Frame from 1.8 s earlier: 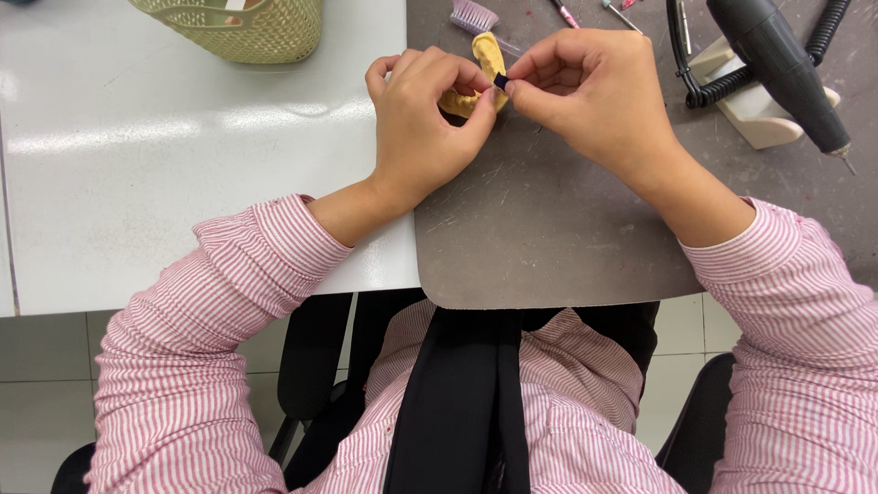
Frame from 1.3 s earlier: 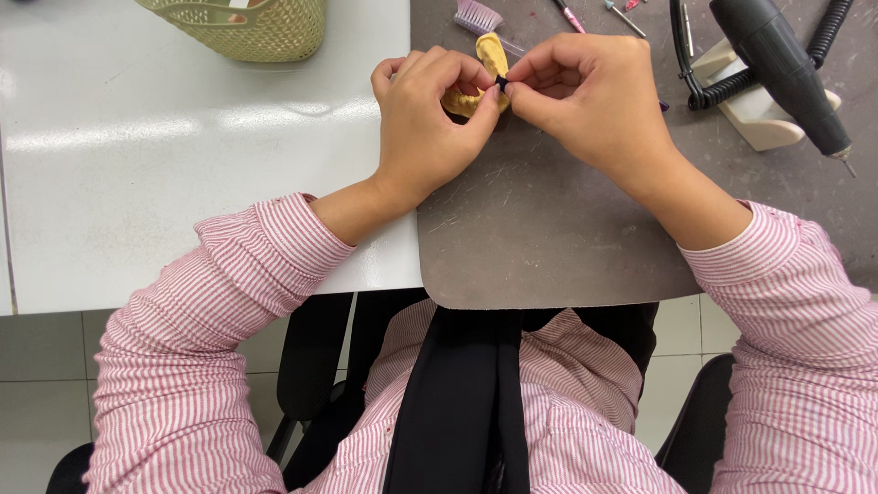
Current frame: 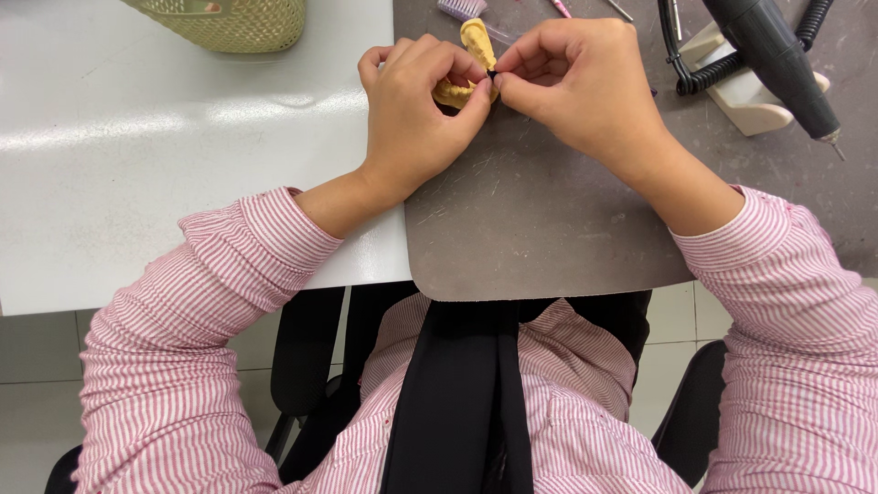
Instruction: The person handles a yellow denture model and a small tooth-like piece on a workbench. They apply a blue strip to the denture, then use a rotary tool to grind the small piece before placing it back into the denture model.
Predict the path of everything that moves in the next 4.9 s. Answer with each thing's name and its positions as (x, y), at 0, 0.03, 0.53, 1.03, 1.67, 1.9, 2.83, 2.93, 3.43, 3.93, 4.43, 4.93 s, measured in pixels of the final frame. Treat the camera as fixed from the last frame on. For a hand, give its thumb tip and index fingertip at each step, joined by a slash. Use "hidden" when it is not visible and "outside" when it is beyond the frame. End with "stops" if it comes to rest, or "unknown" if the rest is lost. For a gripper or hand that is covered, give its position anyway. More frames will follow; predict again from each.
right hand: (505, 77)/(506, 66) (504, 77)/(505, 66) (518, 69)/(522, 55) (509, 76)/(511, 63) (505, 78)/(507, 64) (505, 80)/(507, 68) (511, 91)/(512, 76) (516, 88)/(519, 73) (513, 70)/(514, 55) (511, 78)/(514, 65) stops

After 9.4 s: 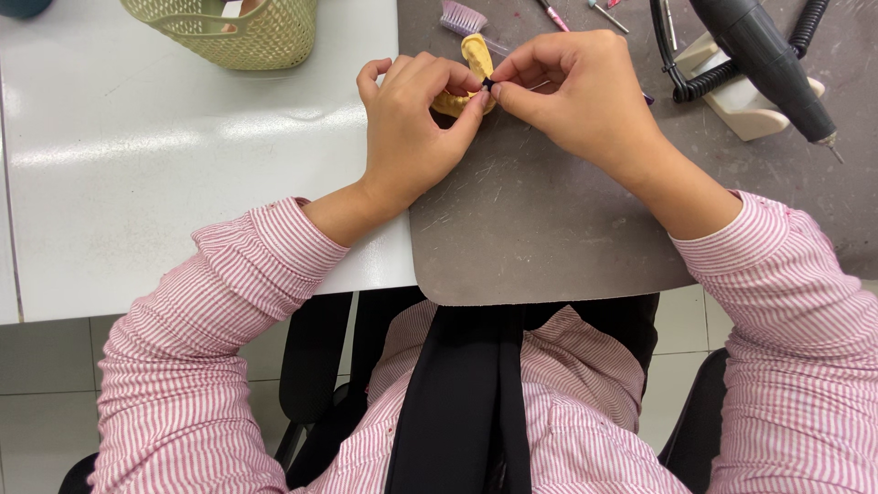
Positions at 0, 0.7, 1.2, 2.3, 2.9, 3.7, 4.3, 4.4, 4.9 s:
small blue paper strip: (487, 84) (490, 90) (488, 84) (487, 83) (499, 108) (531, 60) stops
small metallic tooth piece: hidden hidden (483, 92) hidden (493, 87) (483, 76) (520, 174) hidden hidden
black rotary tool: (763, 63) (763, 63) (763, 63) (763, 63) (763, 63) (763, 63) (834, 25) outside outside
yellow denture model: (473, 88) (473, 86) (473, 89) (474, 86) (479, 87) (469, 84) (462, 74) stops
left hand: (482, 98)/(470, 94) (484, 96)/(472, 98) (478, 100)/(470, 97) (481, 98)/(470, 93) (485, 97)/(474, 95) (474, 84)/(466, 81) (505, 177)/(504, 167) (519, 210)/(522, 203) (531, 212)/(532, 200)
right hand: (502, 87)/(501, 74) (506, 98)/(505, 86) (501, 90)/(503, 78) (500, 89)/(501, 75) (512, 106)/(511, 93) (734, 12)/outside (815, 31)/(808, 21) outside outside

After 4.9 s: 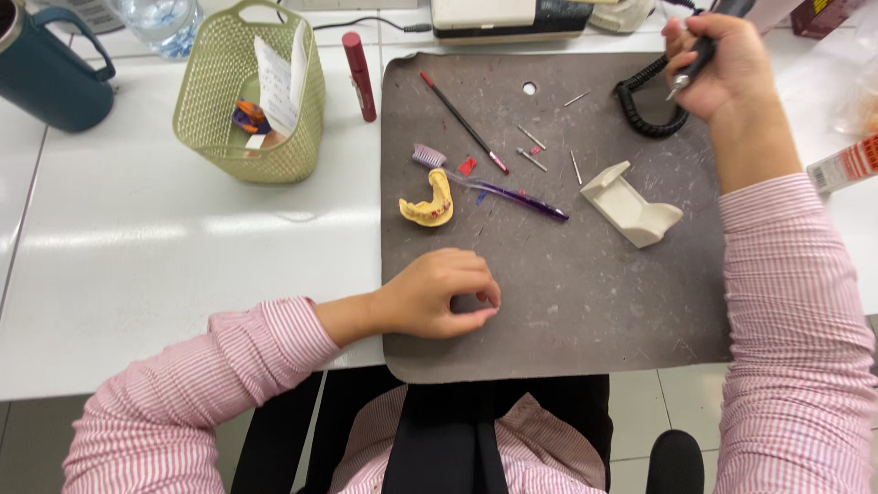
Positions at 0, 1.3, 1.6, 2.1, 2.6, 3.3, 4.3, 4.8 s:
small metallic tooth piece: hidden (508, 322) (512, 294) (527, 288) (528, 301) stops
black rotary tool: (709, 38) (823, 133) (767, 334) (607, 387) (595, 382) stops
left hand: (487, 313)/(487, 303) (496, 334)/(502, 324) (505, 299)/(511, 290) (517, 293)/(525, 287) (520, 306)/(525, 301) stops
right hand: (687, 19)/(672, 20) outside/(780, 171) (674, 303)/(700, 270) (541, 320)/(578, 316) (533, 322)/(563, 321) (529, 327)/(560, 325) stops

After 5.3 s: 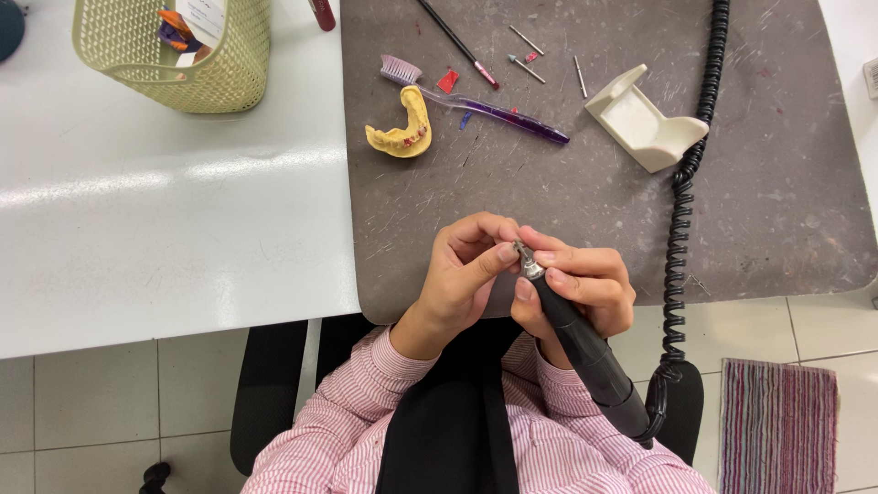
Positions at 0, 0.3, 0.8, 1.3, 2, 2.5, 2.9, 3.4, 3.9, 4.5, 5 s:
black rotary tool: (586, 349) (594, 349) (596, 349) (595, 346) (599, 342) (592, 348) (593, 349) (598, 344) stops
left hand: (509, 254)/(513, 246) (511, 254)/(513, 250) (509, 257)/(512, 249) (510, 259)/(513, 249) (512, 259)/(514, 250) (510, 258)/(513, 251) (511, 260)/(514, 252) (513, 262)/(513, 253) (511, 262)/(512, 254) (511, 265)/(501, 259) (510, 269)/(503, 259)

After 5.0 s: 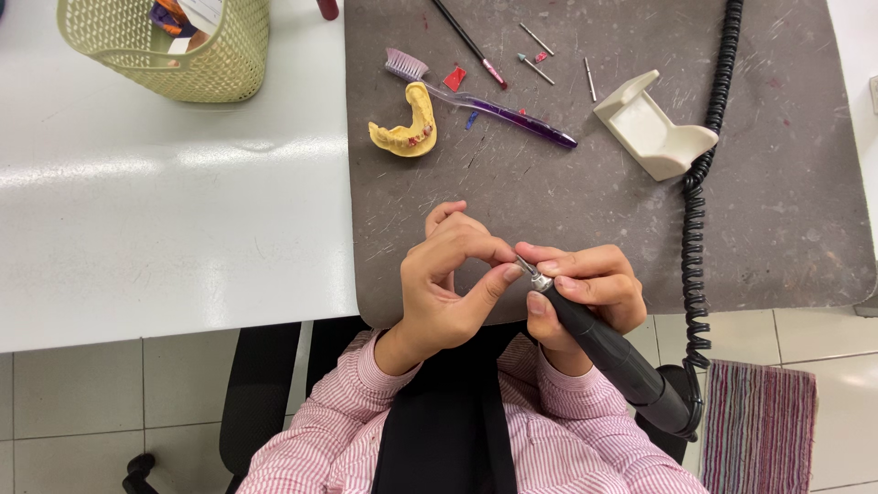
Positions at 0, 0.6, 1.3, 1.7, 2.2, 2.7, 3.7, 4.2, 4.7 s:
black rotary tool: (612, 353) (608, 350) (610, 350) (599, 353) (607, 353) (607, 352) (604, 355) (599, 352) (593, 354)

